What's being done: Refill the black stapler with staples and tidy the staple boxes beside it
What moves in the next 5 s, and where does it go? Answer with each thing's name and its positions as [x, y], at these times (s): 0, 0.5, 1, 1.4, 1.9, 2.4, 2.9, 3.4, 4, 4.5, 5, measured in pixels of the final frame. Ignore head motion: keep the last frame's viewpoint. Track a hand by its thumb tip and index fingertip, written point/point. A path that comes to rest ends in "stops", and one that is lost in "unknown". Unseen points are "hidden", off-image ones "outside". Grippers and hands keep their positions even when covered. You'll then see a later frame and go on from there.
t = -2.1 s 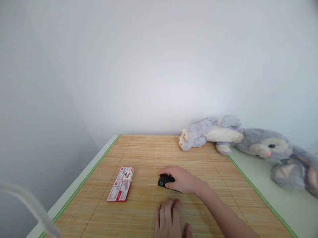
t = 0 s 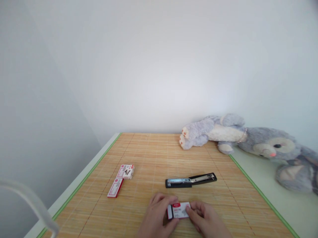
black stapler: [190, 181] [190, 181] [190, 181] [190, 181] [190, 181] [190, 181] [190, 184] [190, 184] [190, 183] [187, 183] [178, 184]
red and white staple box with grey picture: [180, 210] [184, 204] [178, 204] [180, 203] [185, 206] [182, 207] stops
left hand: [172, 220]/[178, 201] [172, 214]/[175, 193] [172, 214]/[175, 196] [171, 215]/[173, 196] [177, 213]/[179, 208] [169, 191]/[168, 178] [173, 193]/[174, 182] stops
right hand: [184, 205]/[185, 216] [192, 202]/[190, 205] [184, 205]/[183, 210] [193, 205]/[195, 211] [194, 215]/[189, 206] [185, 210]/[181, 207] [179, 184]/[178, 185] [181, 185]/[179, 182] [198, 178]/[196, 171] [201, 180]/[198, 176] [177, 188]/[173, 182]

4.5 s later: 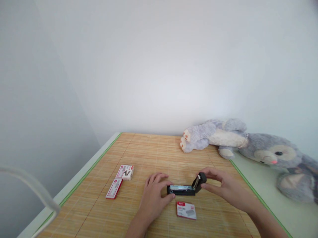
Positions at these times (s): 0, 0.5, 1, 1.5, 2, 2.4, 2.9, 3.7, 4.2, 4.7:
black stapler: [188, 188] [179, 188] [192, 183] [194, 182] [194, 183] [192, 186] [185, 188] stops
red and white staple box with grey picture: [186, 211] [186, 211] [186, 211] [214, 231] [207, 224] [174, 187] [177, 189] stops
red-bordered white staple box: [114, 189] [114, 189] [114, 189] [114, 189] [114, 189] [114, 189] [114, 189] [114, 189] [130, 210] [166, 191]
left hand: [175, 197]/[175, 186] [174, 198]/[174, 186] [181, 213]/[186, 189] [208, 231]/[211, 220] [203, 227]/[203, 215] [169, 198]/[173, 179] [172, 201]/[177, 179] [116, 192]/[110, 180] [128, 227]/[135, 188] [173, 207]/[165, 187]
right hand: [203, 185]/[200, 180] [178, 192]/[174, 186] [189, 182]/[191, 185] [192, 179]/[193, 184] [192, 180]/[193, 183] [193, 183]/[191, 185] [187, 187]/[184, 187] stops

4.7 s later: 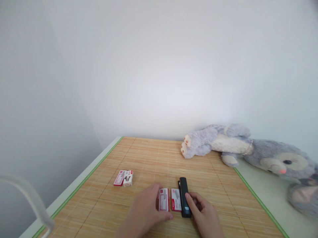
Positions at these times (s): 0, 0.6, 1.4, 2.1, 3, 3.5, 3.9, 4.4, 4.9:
black stapler: [185, 197] [184, 197] [185, 197] [186, 197] [186, 197] [186, 197] [186, 197] [186, 197] [209, 200]
red-bordered white staple box: [163, 200] [175, 198] [177, 202] [178, 202] hidden hidden hidden hidden hidden
red-bordered white staple box: [120, 178] [120, 178] [120, 178] [115, 182] [178, 203] [178, 203] [178, 203] [179, 204] [203, 205]
small white box with stapler picture: [128, 178] [128, 178] [128, 178] [128, 178] [128, 178] [159, 181] [176, 184] [176, 185] [197, 187]
left hand: [170, 218]/[163, 195] [180, 219]/[176, 195] [186, 230]/[179, 197] [115, 190]/[117, 175] [154, 185]/[154, 174] [158, 175]/[157, 174] [174, 179]/[173, 177] [174, 190]/[172, 180] [202, 204]/[191, 186]
right hand: [186, 195]/[184, 196] [186, 195]/[183, 196] [187, 196]/[184, 197] [188, 197]/[186, 196] [192, 199]/[190, 194] [181, 218]/[186, 194] [180, 216]/[184, 198] [182, 218]/[184, 197] [211, 223]/[205, 205]

